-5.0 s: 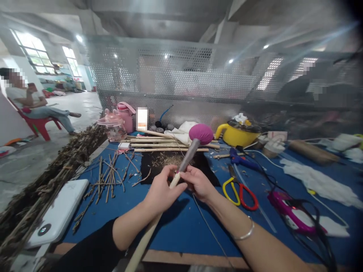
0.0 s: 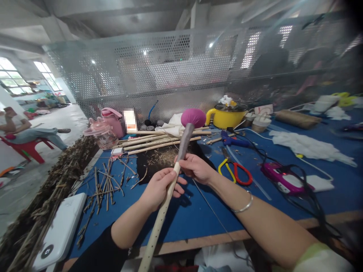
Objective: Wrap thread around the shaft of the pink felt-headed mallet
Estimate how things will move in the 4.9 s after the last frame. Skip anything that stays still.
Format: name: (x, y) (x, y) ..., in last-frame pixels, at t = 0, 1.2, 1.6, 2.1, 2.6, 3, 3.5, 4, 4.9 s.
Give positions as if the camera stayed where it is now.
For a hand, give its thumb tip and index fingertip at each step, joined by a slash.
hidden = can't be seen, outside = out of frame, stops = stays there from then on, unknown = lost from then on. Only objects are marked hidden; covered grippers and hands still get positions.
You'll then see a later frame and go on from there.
pink-headed wooden mallet: (174, 175) (173, 176) (172, 176) (173, 173) (171, 178) (167, 169) (170, 171) (170, 177) (174, 177)
left hand: (179, 171)/(180, 175) (175, 170)/(178, 173) (178, 177)/(175, 168) (179, 172)/(177, 169) (180, 178)/(174, 173) (174, 168)/(170, 166) (175, 170)/(173, 168) (178, 176)/(170, 165) (175, 170)/(179, 174)
right hand: (178, 161)/(176, 163) (175, 167)/(175, 164) (176, 166)/(176, 163) (179, 164)/(174, 162) (172, 166)/(175, 166) (177, 162)/(180, 163) (176, 161)/(178, 163) (173, 166)/(172, 164) (175, 164)/(179, 165)

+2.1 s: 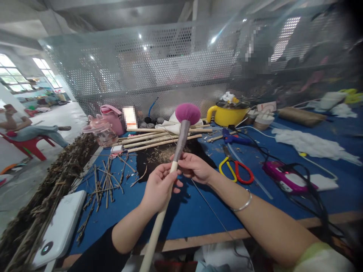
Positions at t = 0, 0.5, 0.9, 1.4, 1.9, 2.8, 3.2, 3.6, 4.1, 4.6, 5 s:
pink-headed wooden mallet: (172, 171) (170, 176) (166, 167) (170, 169) (170, 175) (174, 175) (171, 175) (171, 172) (172, 174) (172, 170) (176, 172)
left hand: (179, 170)/(176, 168) (179, 176)/(174, 171) (174, 166)/(170, 164) (174, 168)/(173, 166) (178, 174)/(170, 163) (175, 168)/(179, 172) (178, 174)/(174, 175) (176, 167)/(174, 170) (178, 172)/(176, 172) (177, 169)/(174, 174) (178, 170)/(183, 175)
right hand: (178, 162)/(173, 160) (171, 164)/(175, 164) (176, 160)/(179, 161) (176, 159)/(178, 161) (172, 164)/(172, 162) (175, 162)/(179, 163) (172, 164)/(175, 164) (177, 162)/(174, 163) stops

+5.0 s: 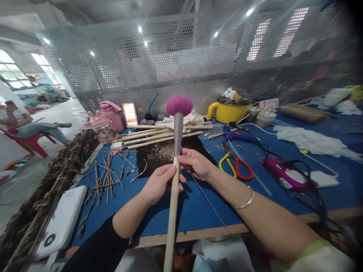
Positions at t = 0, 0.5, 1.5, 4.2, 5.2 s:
pink-headed wooden mallet: (176, 168) (172, 170) (171, 167) (142, 154) (124, 159)
thin grey thread: (207, 199) (210, 200) (208, 197) hidden (174, 40)
left hand: (178, 166)/(183, 171) (180, 169)/(177, 169) (176, 165)/(178, 165) (140, 149)/(149, 155) (124, 153)/(134, 159)

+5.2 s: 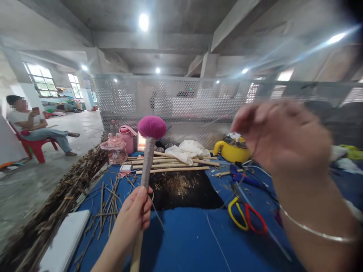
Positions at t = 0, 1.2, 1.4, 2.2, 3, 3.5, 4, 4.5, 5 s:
pink-headed wooden mallet: (144, 190) (177, 196) (175, 191) (169, 205) (170, 205) (176, 210) (182, 213) (185, 208) (180, 212)
thin grey thread: (213, 123) (211, 237) (196, 225) (202, 244) (208, 247) (211, 254) (215, 258) (218, 255) (215, 258)
left hand: (147, 185)/(152, 191) (187, 185)/(186, 194) (185, 181)/(184, 190) (179, 194)/(178, 201) (175, 186)/(178, 195) (174, 188)/(183, 190) (193, 208)/(184, 196) (192, 205)/(188, 204) (192, 208)/(182, 200)
right hand: (261, 115)/(255, 126) (198, 179)/(193, 182) (185, 185)/(180, 181) (174, 204)/(174, 191) (176, 192)/(181, 194) (184, 198)/(187, 197) (183, 198)/(184, 198) (188, 198)/(184, 196) (184, 199)/(182, 197)

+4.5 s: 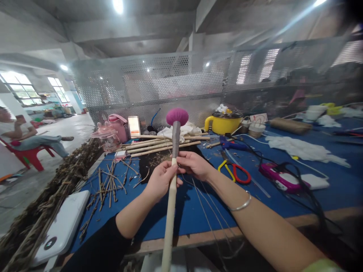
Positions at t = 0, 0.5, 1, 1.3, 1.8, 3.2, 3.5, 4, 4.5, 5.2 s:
left hand: (179, 166)/(177, 168) (180, 169)/(172, 166) (177, 167)/(171, 164) (178, 167)/(172, 165) (180, 173)/(173, 163) (177, 168)/(173, 170) (178, 167)/(176, 168) (180, 171)/(175, 171) stops

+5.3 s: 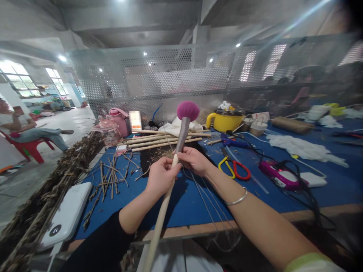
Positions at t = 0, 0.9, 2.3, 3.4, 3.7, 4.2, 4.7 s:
left hand: (181, 164)/(177, 166) (182, 164)/(178, 168) (184, 164)/(187, 164) (181, 161)/(184, 167) (179, 158)/(178, 168) (173, 155)/(178, 170) (178, 165)/(174, 168)
right hand: (177, 154)/(176, 155) (175, 154)/(179, 156) (183, 158)/(176, 154) (179, 156)/(179, 156) (173, 159)/(177, 161) stops

